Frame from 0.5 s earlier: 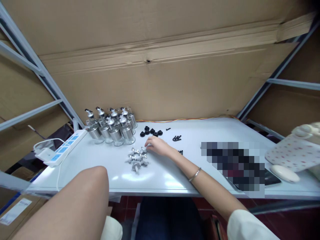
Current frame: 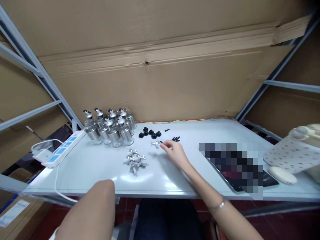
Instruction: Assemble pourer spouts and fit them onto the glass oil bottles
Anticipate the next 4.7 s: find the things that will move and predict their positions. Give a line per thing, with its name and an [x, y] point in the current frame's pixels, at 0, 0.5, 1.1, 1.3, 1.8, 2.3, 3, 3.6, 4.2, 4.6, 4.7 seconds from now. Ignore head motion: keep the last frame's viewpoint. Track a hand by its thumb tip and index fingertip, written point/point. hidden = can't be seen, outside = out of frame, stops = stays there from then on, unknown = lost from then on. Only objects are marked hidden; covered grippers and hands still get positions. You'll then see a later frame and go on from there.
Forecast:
silver spout body: [156, 144] [167, 141] [156, 144] [156, 146] [161, 148] stops
right hand: [161, 144]/[160, 148] [171, 143]/[169, 147] [170, 143]/[172, 145] [175, 149]/[175, 151] [178, 155]/[175, 155] [174, 151]/[173, 152] [162, 142]/[163, 140] [163, 144]/[166, 143] [166, 142]/[164, 142] stops

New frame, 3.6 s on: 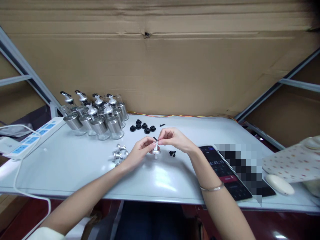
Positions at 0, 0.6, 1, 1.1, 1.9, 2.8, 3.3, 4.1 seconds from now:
silver spout body: [156, 150] [155, 149] [154, 149] [154, 149] [155, 151] [155, 152] [156, 140] [155, 139]
small black spout cap: [158, 141] [159, 141] [158, 141] [158, 141] [160, 144] [161, 148] [160, 135] [158, 133]
left hand: [158, 143]/[157, 146] [158, 143]/[157, 145] [157, 142]/[157, 144] [157, 143]/[157, 144] [159, 145]/[154, 151] [160, 147]/[156, 153] [158, 146]/[156, 141] [157, 145]/[154, 140]
right hand: [157, 144]/[161, 142] [160, 142]/[157, 141] [159, 142]/[157, 140] [160, 143]/[157, 140] [160, 146]/[154, 144] [160, 151]/[157, 148] [161, 134]/[155, 133] [159, 135]/[156, 133]

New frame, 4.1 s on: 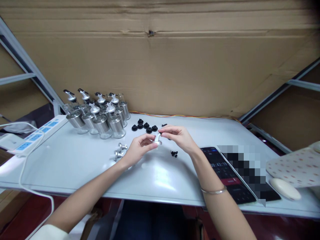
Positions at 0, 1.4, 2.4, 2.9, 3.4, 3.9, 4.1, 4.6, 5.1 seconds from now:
silver spout body: [158, 139] [157, 139] [156, 137] [156, 139] [153, 135] [155, 136] [156, 137] [156, 136] [165, 127]
left hand: [159, 145]/[156, 140] [158, 145]/[156, 140] [157, 141]/[156, 138] [158, 145]/[156, 140] [155, 141]/[153, 135] [154, 136]/[155, 133] [155, 138]/[157, 134] [155, 137]/[154, 134] [144, 133]/[147, 128]
right hand: [161, 135]/[158, 132] [160, 131]/[158, 128] [162, 128]/[166, 137] [159, 131]/[162, 139] [159, 129]/[159, 133] [159, 132]/[156, 134] [159, 130]/[155, 135] [154, 136]/[153, 132] [168, 123]/[168, 127]

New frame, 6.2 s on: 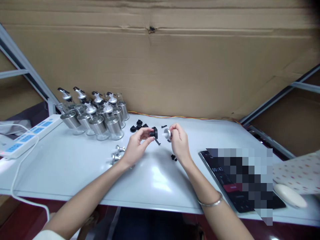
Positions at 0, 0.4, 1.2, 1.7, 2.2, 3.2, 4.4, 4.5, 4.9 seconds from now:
silver spout body: [167, 134] [162, 135] [161, 140] [159, 140] [163, 141] [161, 145] [158, 136] [156, 137] hidden
round black stopper: [154, 133] [156, 136] [156, 140] [154, 141] [159, 141] [158, 146] [156, 138] [154, 139] [158, 140]
left hand: [153, 138]/[153, 132] [155, 140]/[155, 134] [156, 143]/[157, 139] [156, 143]/[157, 140] [156, 146]/[160, 140] [158, 150]/[159, 143] [156, 139]/[152, 135] [156, 140]/[150, 134] [159, 143]/[156, 136]
right hand: [173, 131]/[170, 133] [165, 131]/[162, 135] [162, 135]/[161, 139] [160, 136]/[160, 139] [158, 139]/[160, 138] [154, 139]/[156, 142] [161, 130]/[159, 135] [158, 135]/[156, 137] [158, 140]/[158, 137]

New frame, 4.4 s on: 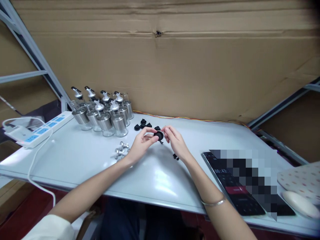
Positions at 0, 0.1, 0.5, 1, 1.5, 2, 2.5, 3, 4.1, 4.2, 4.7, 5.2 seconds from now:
silver spout body: [161, 134] [159, 134] hidden hidden hidden hidden hidden hidden [155, 135] [153, 133] [153, 131] [154, 136]
round black stopper: [158, 136] [157, 136] [160, 137] [160, 138] [159, 140] [158, 142] [158, 144] [159, 137] [151, 137] [149, 136] [150, 135] [150, 138]
left hand: [159, 136]/[155, 133] [159, 137]/[154, 132] [162, 140]/[159, 134] [160, 137]/[159, 133] [161, 143]/[157, 139] [161, 147]/[155, 140] [160, 148]/[154, 141] [159, 140]/[158, 134] [159, 139]/[158, 131] [159, 138]/[155, 129] [157, 136]/[151, 123] [156, 142]/[157, 132]
right hand: [165, 128]/[162, 133] [161, 133]/[159, 135] [161, 137]/[161, 135] [160, 137]/[158, 135] [159, 142]/[157, 139] [158, 146]/[159, 144] [157, 148]/[160, 145] [158, 140]/[160, 136] [161, 137]/[158, 137] [168, 133]/[163, 133] [164, 145]/[162, 147] [164, 138]/[163, 137]

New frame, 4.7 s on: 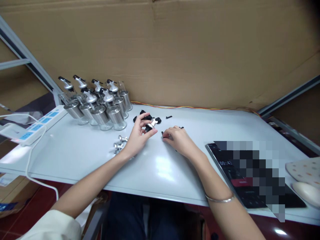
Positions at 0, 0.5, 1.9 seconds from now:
silver spout body: [153, 124] [154, 129] [161, 135]
round black stopper: [149, 128] [149, 132] [156, 139]
left hand: [156, 129]/[150, 114] [156, 135]/[157, 125] [165, 145]/[167, 125]
right hand: [165, 138]/[162, 140] [164, 131]/[163, 129] [165, 128]/[169, 125]

